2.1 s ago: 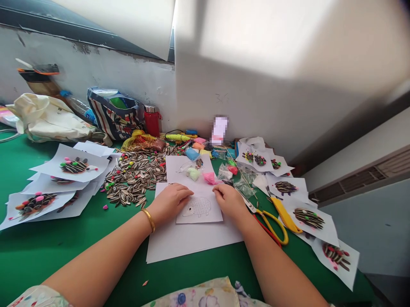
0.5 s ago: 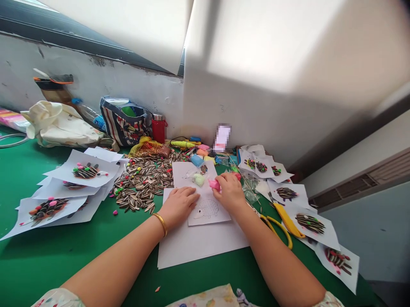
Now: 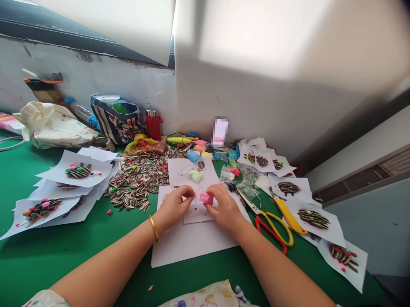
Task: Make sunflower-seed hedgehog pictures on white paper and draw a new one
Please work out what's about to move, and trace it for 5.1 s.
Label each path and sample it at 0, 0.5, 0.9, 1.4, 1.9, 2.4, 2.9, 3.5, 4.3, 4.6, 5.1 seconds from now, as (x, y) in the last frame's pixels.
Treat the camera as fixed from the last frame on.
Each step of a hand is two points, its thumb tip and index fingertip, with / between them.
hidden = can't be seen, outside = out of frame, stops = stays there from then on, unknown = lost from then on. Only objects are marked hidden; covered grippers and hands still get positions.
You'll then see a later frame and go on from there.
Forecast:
bag of pink clay: (206, 198) (205, 203) (205, 202) (205, 203) (208, 197) (216, 188) (216, 182) (214, 177) stops
left hand: (193, 198)/(195, 197) (198, 199)/(199, 198) (196, 199)/(196, 201) (196, 199)/(197, 201) (190, 188)/(190, 196) (192, 192)/(189, 194) (193, 193)/(190, 195) (189, 188)/(189, 192) (188, 196)/(185, 200) (185, 203)/(185, 205) (187, 206)/(188, 210)
right hand: (208, 202)/(205, 193) (206, 206)/(202, 200) (205, 207)/(201, 199) (205, 207)/(201, 198) (210, 202)/(207, 193) (214, 194)/(218, 184) (218, 190)/(218, 179) (207, 207)/(204, 196) (200, 221)/(201, 193) stops

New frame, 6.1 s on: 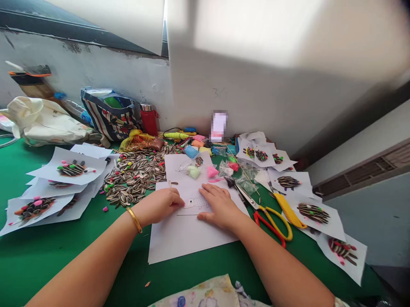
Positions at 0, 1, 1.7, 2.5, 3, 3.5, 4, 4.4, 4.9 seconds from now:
small paper with hedgehog drawing: (196, 201) (197, 203) (197, 210) (195, 196) (198, 196) stops
thin pink sculpting tool: (215, 180) (215, 180) (215, 180) (215, 189) (205, 201) (205, 202) (204, 202) (207, 197) (210, 192)
left hand: (180, 205)/(185, 208) (179, 202)/(187, 202) (186, 204)/(189, 195) (179, 194)/(181, 196) (192, 213)/(197, 196) unknown
right hand: (198, 217)/(199, 190) (199, 217)/(199, 190) (218, 192)/(211, 183) (219, 188)/(217, 190) (209, 198)/(207, 201) stops

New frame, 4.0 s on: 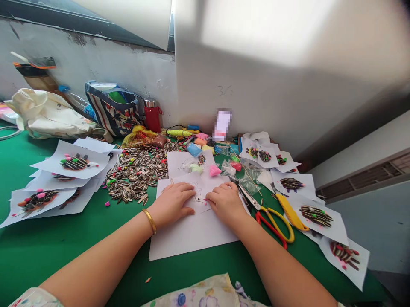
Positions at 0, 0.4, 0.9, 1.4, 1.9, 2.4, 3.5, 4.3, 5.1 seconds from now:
small paper with hedgehog drawing: (201, 194) (200, 195) (201, 195) (201, 195) (201, 202) (197, 202) stops
thin pink sculpting tool: (207, 200) (210, 196) (213, 190) (217, 185) (226, 187) stops
left hand: (193, 212)/(198, 195) (193, 211)/(198, 195) (194, 211)/(198, 195) (193, 212)/(198, 195) (190, 215)/(201, 194) (181, 197)/(190, 185) (189, 198)/(194, 195) (189, 196)/(191, 194) (187, 194)/(191, 191)
right hand: (209, 197)/(208, 200) (209, 198)/(209, 203) (208, 198)/(209, 203) (223, 188)/(218, 187) (211, 197)/(204, 191) (210, 203)/(211, 201) (205, 210)/(203, 193) (204, 210)/(204, 194) (204, 208)/(204, 191)

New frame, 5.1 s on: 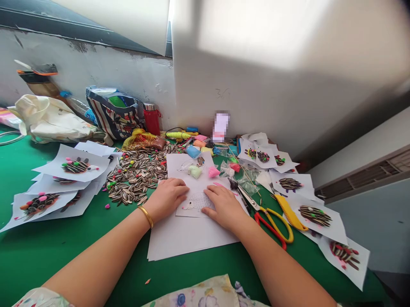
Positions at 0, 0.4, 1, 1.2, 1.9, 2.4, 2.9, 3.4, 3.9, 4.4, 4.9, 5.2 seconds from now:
bag of black clay: (234, 184) (234, 184) (234, 184) (234, 184) (234, 181) (205, 198) (207, 194) (229, 180) (230, 184) stops
small bag of blue clay: (220, 150) (220, 150) (220, 150) (220, 150) (220, 150) (220, 150) (220, 150) (220, 150) (220, 150) (217, 146) (193, 191) (184, 184)
left hand: (186, 196)/(190, 192) (185, 206)/(191, 192) (186, 196)/(190, 192) (184, 195)/(190, 192) (185, 195)/(190, 193) (190, 193)/(195, 191) (191, 190)/(190, 190) (187, 187)/(188, 188) (188, 190)/(190, 191) (188, 190)/(190, 192) (195, 197)/(195, 186) (191, 188)/(187, 188)
right hand: (203, 209)/(203, 192) (203, 209)/(203, 192) (203, 209)/(203, 192) (205, 206)/(203, 191) (233, 183)/(234, 183) (205, 202)/(200, 197) (204, 198)/(202, 189) (232, 180)/(227, 178) (222, 159)/(223, 160) (220, 149)/(219, 148) (196, 195)/(195, 198) (196, 205)/(192, 195)

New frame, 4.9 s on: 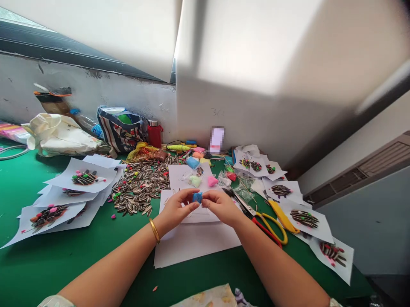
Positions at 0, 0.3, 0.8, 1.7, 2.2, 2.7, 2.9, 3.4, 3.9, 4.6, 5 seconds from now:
small bag of blue clay: (198, 197) (190, 192) (199, 194) (208, 193) (199, 194) (206, 192) (205, 192) (199, 194) (201, 195) (205, 196) (204, 198)
left hand: (199, 204)/(198, 193) (195, 196)/(191, 196) (203, 208)/(197, 204) (202, 208)/(202, 212) (202, 212)/(201, 215) (201, 209)/(204, 213) (199, 209)/(203, 212) (200, 212)/(200, 216) (201, 213)/(203, 216) (199, 214)/(201, 219) (202, 213)/(201, 221)
right hand: (200, 202)/(199, 205) (200, 211)/(196, 203) (205, 205)/(208, 213) (199, 213)/(204, 213) (204, 209)/(208, 217) (206, 209)/(210, 216) (207, 209)/(210, 216) (209, 212)/(211, 218) (205, 211)/(206, 216) (207, 213)/(207, 220) (207, 214)/(207, 220)

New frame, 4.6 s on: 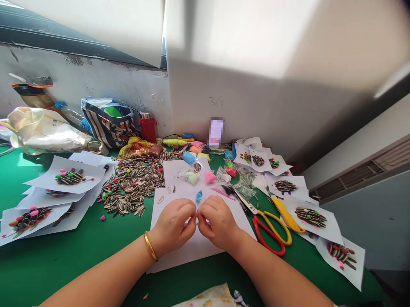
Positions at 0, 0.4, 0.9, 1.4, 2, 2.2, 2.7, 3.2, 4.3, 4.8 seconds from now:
right hand: (202, 215)/(202, 222) (201, 216)/(202, 222) (202, 215)/(203, 223) (196, 223)/(202, 224) (201, 218)/(200, 223) (201, 219)/(200, 225) (205, 219)/(207, 228) (202, 216)/(203, 224) (199, 221)/(205, 228) (204, 222)/(212, 229)

